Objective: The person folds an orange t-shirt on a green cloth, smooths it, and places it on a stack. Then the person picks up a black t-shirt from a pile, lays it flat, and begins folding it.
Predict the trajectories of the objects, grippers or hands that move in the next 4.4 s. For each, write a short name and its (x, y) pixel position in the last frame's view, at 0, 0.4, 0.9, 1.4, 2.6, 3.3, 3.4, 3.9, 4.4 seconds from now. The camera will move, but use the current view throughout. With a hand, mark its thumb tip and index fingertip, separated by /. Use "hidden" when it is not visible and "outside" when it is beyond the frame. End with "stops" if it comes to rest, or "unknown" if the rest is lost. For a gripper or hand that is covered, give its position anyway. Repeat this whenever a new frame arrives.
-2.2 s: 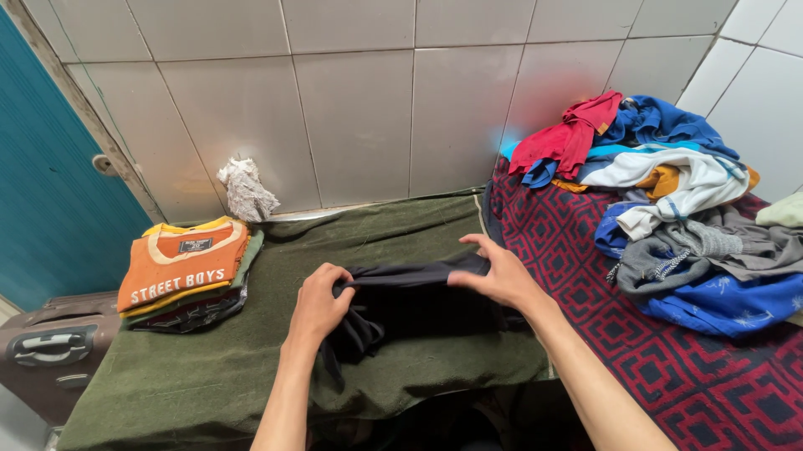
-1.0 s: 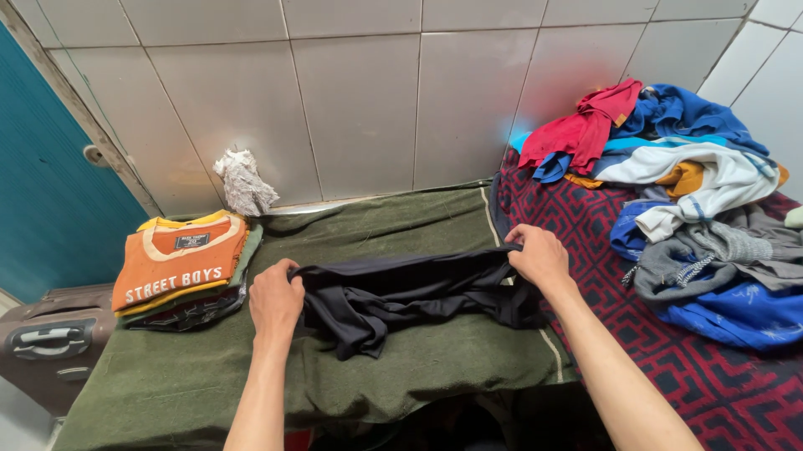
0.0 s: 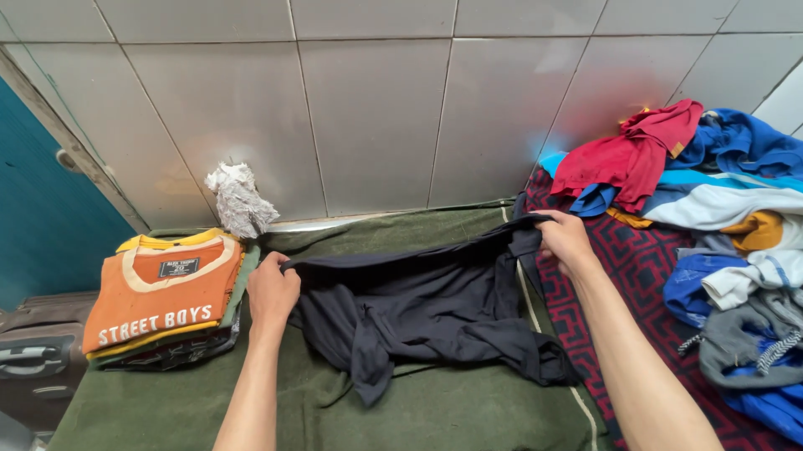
black t-shirt: (420, 307) (418, 294) (418, 284) (404, 274) (411, 279) (416, 287) (415, 288) (396, 301) (387, 307)
left hand: (284, 268)/(289, 265) (294, 255)/(298, 253) (302, 241)/(305, 236) (314, 247)/(301, 223) (357, 347)/(351, 318) (297, 357)/(298, 357) (290, 358)/(291, 359) (253, 357)/(255, 350) (206, 354)/(205, 358)
right hand: (537, 225)/(531, 216) (510, 212)/(507, 202) (482, 207)/(477, 195) (463, 209)/(479, 184) (457, 316)/(459, 318) (474, 332)/(474, 328) (479, 322)/(480, 321) (499, 298)/(491, 302) (501, 319)/(495, 298)

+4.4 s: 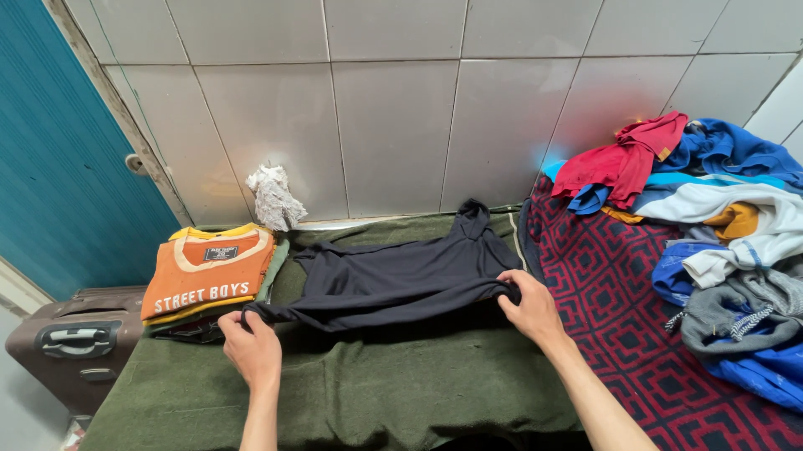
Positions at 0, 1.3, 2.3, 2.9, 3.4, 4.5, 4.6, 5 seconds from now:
black t-shirt: (401, 283) (410, 289) (417, 287) (420, 303) (415, 297) (419, 308) (418, 312) (417, 314)
left hand: (246, 316)/(245, 320) (404, 343)/(398, 324) (371, 324)/(374, 322) (370, 344)/(368, 336) (340, 334)/(337, 304) (340, 360)/(303, 385) (340, 361)/(301, 388) (305, 344)/(304, 353)
right hand: (505, 298)/(500, 280) (506, 308)/(493, 292) (557, 300)/(541, 292) (522, 330)/(523, 330) (510, 323)/(514, 283) (514, 317)/(530, 335) (507, 326)/(531, 343) (517, 324)/(521, 325)

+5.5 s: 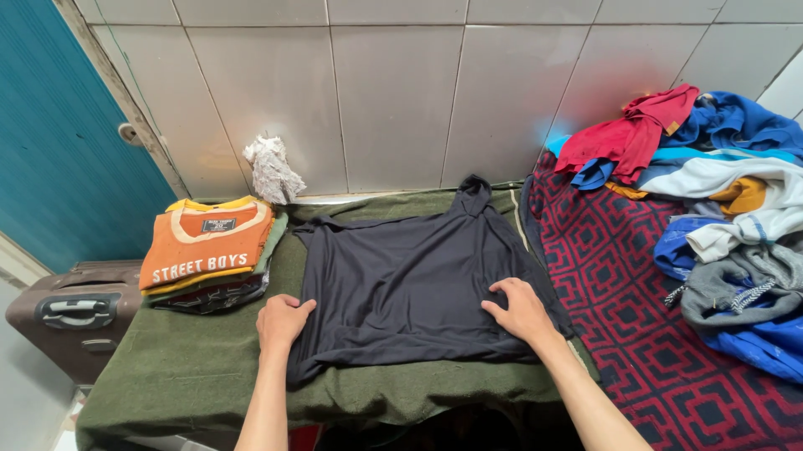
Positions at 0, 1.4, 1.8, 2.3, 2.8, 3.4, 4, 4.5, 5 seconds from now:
left hand: (311, 302)/(297, 305) (263, 316)/(246, 307) (252, 327)/(238, 320) (257, 358)/(238, 334) (270, 323)/(258, 311) (319, 280)/(314, 266) (326, 243)/(322, 231) (326, 218)/(321, 205) (326, 206)/(322, 201)
right hand: (484, 302)/(490, 291) (471, 312)/(482, 287) (471, 312)/(482, 286) (470, 312)/(482, 286) (470, 312)/(482, 285) (476, 279)/(483, 276) (470, 233)/(471, 228) (461, 210)/(455, 188) (463, 203)/(469, 202)

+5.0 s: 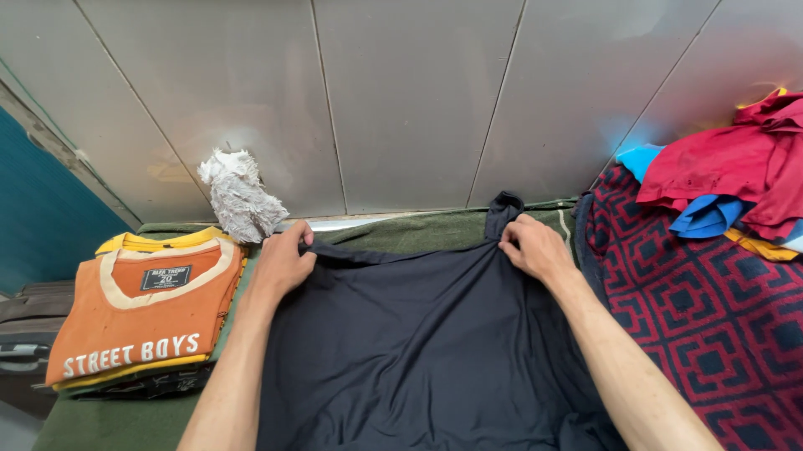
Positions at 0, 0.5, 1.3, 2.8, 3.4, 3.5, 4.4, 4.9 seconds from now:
black t-shirt: (414, 351) (407, 354) (412, 350) (423, 349) (428, 360) (428, 361) (426, 404) (426, 413)
left hand: (312, 253)/(307, 246) (265, 256)/(262, 243) (268, 254)/(276, 248) (259, 248)/(255, 255) (237, 264)/(240, 265) (241, 269)/(242, 269) (256, 334)/(251, 315) (251, 371)/(251, 349)
right hand: (501, 245)/(508, 243) (510, 248)/(515, 248) (540, 229)/(547, 222) (555, 205)/(558, 180) (588, 185)/(590, 170) (585, 191)/(586, 176) (624, 256)/(612, 239) (597, 315)/(580, 304)

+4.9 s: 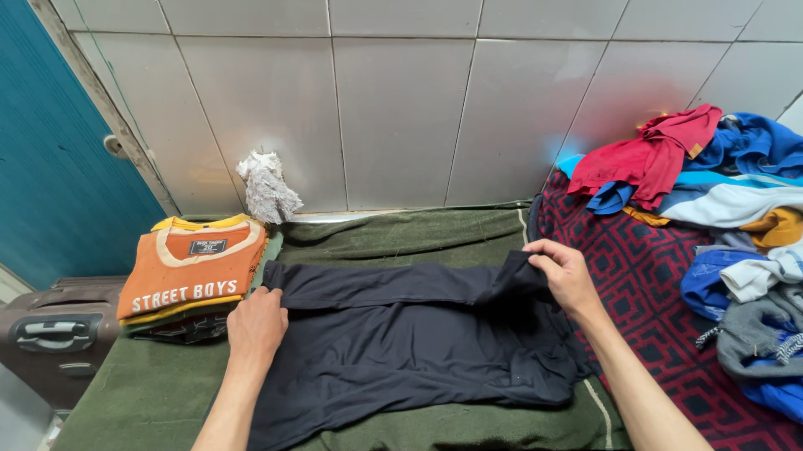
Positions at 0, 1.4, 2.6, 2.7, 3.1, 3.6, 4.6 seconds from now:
black t-shirt: (412, 336) (417, 335) (413, 317) (412, 314) (410, 316) (412, 313) (402, 323)
left hand: (278, 312)/(277, 297) (300, 273)/(299, 264) (285, 252)/(288, 252) (284, 251)/(287, 250) (282, 253)/(284, 254) (301, 255)/(297, 245) (334, 322)/(325, 304)
right hand: (532, 257)/(521, 250) (531, 272)/(532, 261) (532, 240)/(544, 229) (528, 237)/(541, 229) (524, 243)/(542, 228) (512, 249)/(523, 225) (497, 324)/(498, 316)

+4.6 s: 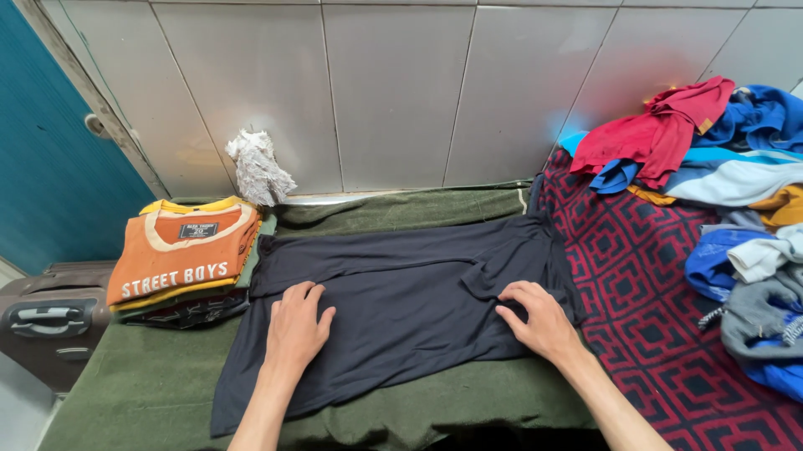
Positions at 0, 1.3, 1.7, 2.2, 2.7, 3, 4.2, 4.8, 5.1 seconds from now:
black t-shirt: (401, 308) (404, 318) (401, 320) (406, 314) (409, 317) (408, 315) (408, 285) stops
left hand: (331, 308)/(322, 290) (368, 402)/(352, 380) (361, 401)/(356, 387) (317, 401)/(336, 370) (298, 411)/(319, 370) (256, 419)/(281, 373) (245, 315)/(246, 309) (270, 300)/(266, 293) (306, 289)/(302, 277)
right hand: (499, 308)/(499, 301) (539, 378)/(542, 371) (541, 377)/(547, 371) (545, 384)/(575, 388) (567, 398)/(588, 390) (566, 389)/(584, 392) (557, 277)/(553, 266) (540, 264)/(536, 244) (497, 261)/(500, 251)

